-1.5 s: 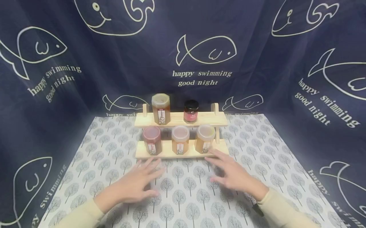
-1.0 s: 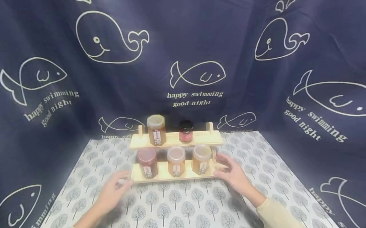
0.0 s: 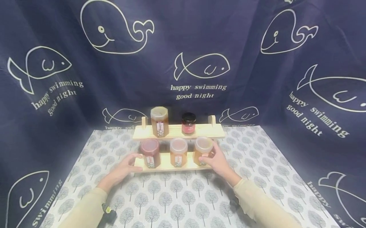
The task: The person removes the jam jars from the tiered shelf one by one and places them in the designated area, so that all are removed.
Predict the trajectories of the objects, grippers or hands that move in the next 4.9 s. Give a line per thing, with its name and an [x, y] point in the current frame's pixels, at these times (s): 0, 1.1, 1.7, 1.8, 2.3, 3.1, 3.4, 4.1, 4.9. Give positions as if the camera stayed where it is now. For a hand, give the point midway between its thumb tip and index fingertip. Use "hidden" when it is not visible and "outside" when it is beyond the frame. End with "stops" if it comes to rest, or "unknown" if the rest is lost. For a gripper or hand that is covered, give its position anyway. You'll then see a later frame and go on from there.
yellow jam jar: [203, 151] [203, 152] [209, 149] [213, 149] [231, 151] [235, 142] [229, 138] [228, 138] [228, 141]
right hand: [206, 149] [205, 150] [213, 146] [216, 146] [234, 148] [240, 138] [234, 135] [232, 135] [224, 116]

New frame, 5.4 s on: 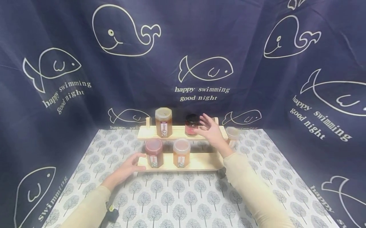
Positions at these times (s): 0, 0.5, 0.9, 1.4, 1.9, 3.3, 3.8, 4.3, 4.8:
small black-lidded jam jar: [192, 125] [192, 125] [192, 125] [194, 122] [207, 123] [235, 149] stops
right hand: [203, 122] [193, 127] [193, 127] [194, 123] [207, 126] [236, 150] [235, 153] [240, 148] [222, 144]

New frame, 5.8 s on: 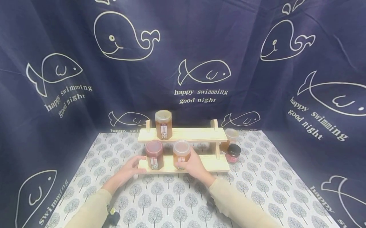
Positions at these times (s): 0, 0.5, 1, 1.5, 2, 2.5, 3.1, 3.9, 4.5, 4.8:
orange jam jar: [182, 155] [182, 155] [184, 148] [204, 144] [240, 135] [254, 134] [247, 139] [247, 145] stops
right hand: [181, 155] [182, 156] [184, 150] [205, 146] [244, 136] [258, 136] [252, 141] [256, 137] [219, 119] [191, 123]

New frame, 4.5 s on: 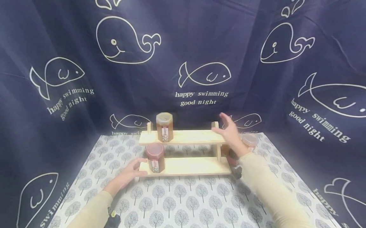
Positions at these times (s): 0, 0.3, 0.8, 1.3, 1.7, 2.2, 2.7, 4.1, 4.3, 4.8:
brown jam jar: [165, 127] [165, 127] [165, 127] [165, 128] [169, 124] [198, 122] [238, 129] [269, 157] [266, 160] [262, 162]
right hand: [220, 120] [192, 125] [169, 126] [168, 127] [171, 124] [200, 122] [240, 128] [273, 158] [271, 160] [266, 161]

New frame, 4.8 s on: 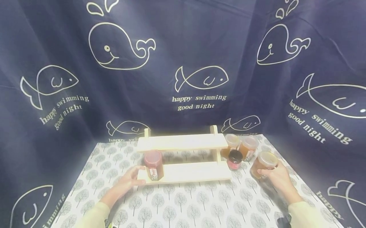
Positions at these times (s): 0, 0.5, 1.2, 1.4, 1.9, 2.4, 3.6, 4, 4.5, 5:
red jam jar: [154, 165] [154, 165] [154, 165] [154, 165] [154, 165] [154, 165] [153, 163] [158, 164] [191, 161] [234, 163]
right hand: [268, 165] [264, 165] [262, 162] [267, 154] [219, 147] [175, 161] [156, 165] [159, 166] [192, 162] [237, 164]

